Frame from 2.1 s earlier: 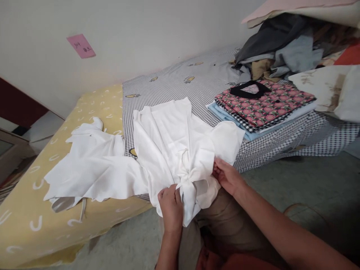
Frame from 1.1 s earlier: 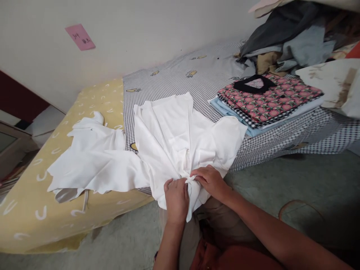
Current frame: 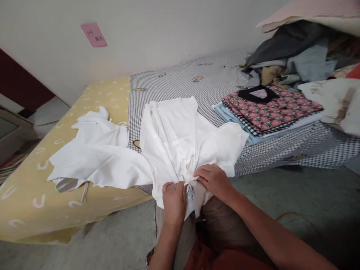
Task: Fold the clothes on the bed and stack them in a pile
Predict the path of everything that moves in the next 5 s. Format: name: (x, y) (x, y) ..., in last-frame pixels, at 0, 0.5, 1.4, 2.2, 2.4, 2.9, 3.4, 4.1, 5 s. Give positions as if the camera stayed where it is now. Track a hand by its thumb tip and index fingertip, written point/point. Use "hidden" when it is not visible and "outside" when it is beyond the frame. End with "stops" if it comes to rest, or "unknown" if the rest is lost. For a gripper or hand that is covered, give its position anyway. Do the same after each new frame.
left hand: (183, 183)/(184, 189) (181, 183)/(182, 189) (181, 185)/(182, 191) (182, 185)/(185, 191) (183, 185)/(184, 190) (183, 184)/(184, 190) (183, 184)/(185, 190) (165, 182)/(171, 185) (182, 186)/(187, 192)
right hand: (198, 176)/(194, 178) (209, 159)/(209, 166) (222, 153)/(216, 158) unknown

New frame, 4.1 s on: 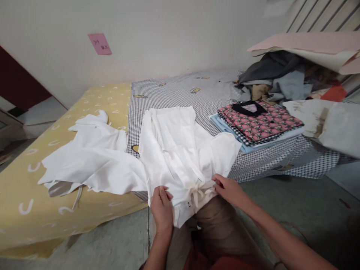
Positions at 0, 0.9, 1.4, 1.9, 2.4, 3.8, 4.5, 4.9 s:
left hand: (163, 187)/(169, 190) (180, 192)/(184, 199) (183, 195)/(186, 199) (184, 195)/(187, 201) (185, 194)/(184, 201) (185, 189)/(182, 188) (179, 186)/(174, 186) (179, 186)/(175, 185)
right hand: (216, 185)/(212, 183) (196, 199)/(188, 198) unknown

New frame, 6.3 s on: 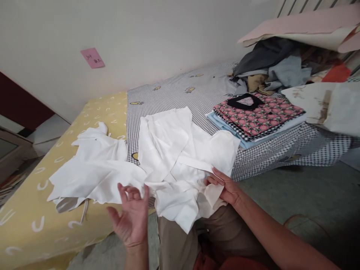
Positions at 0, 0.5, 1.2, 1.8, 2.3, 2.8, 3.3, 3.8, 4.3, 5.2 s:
left hand: (108, 204)/(119, 185) (157, 185)/(157, 176) (187, 173)/(194, 173) (200, 175)/(206, 166) (196, 170)/(200, 162) (185, 164)/(184, 159) (151, 184)/(147, 181) (129, 187)/(130, 181) (121, 175)/(112, 160) (176, 181)/(172, 171)
right hand: (213, 169)/(222, 180) (220, 181)/(212, 175) (207, 191)/(207, 190) (215, 197)/(207, 165) (207, 222)/(192, 201) (214, 190)/(208, 190) (220, 170)/(227, 183) (221, 169)/(228, 187) (222, 167)/(228, 186) (219, 169)/(226, 185)

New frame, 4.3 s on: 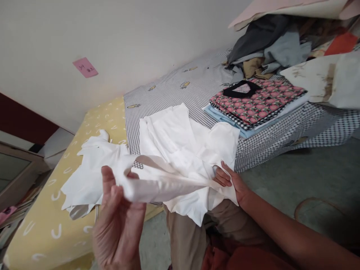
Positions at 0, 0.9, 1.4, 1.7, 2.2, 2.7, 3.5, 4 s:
left hand: (119, 180)/(108, 167) (178, 179)/(174, 170) (194, 230)/(196, 222) (198, 203)/(188, 200) (112, 227)/(105, 227) (153, 182)/(148, 180) (203, 223)/(189, 214) (198, 226)/(197, 227)

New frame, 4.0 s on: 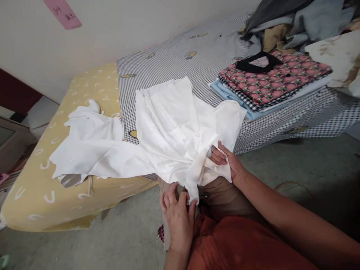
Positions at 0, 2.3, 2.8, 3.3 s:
white blouse with neck ties: (181, 134) (174, 140) (173, 138) (172, 137)
left hand: (190, 198)/(189, 199) (190, 153)/(197, 147) (185, 155)/(189, 149) (201, 166)/(205, 157)
right hand: (220, 138)/(227, 159) (224, 158)/(222, 162) (225, 142)/(224, 145) (227, 140)/(224, 141)

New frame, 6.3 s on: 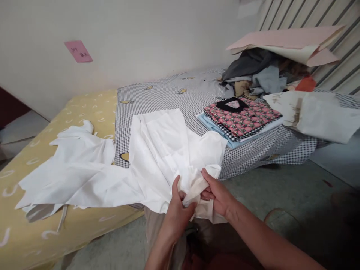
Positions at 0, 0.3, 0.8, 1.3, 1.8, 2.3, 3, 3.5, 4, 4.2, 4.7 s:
left hand: (196, 202)/(177, 177) (186, 185)/(183, 187) (190, 195)/(187, 191) (178, 198)/(178, 193) (181, 201)/(185, 196) (169, 182)/(184, 182) (147, 185)/(151, 186) (159, 191)/(162, 189) (168, 189)/(173, 187) (188, 187)/(190, 190) (178, 195)/(181, 194)

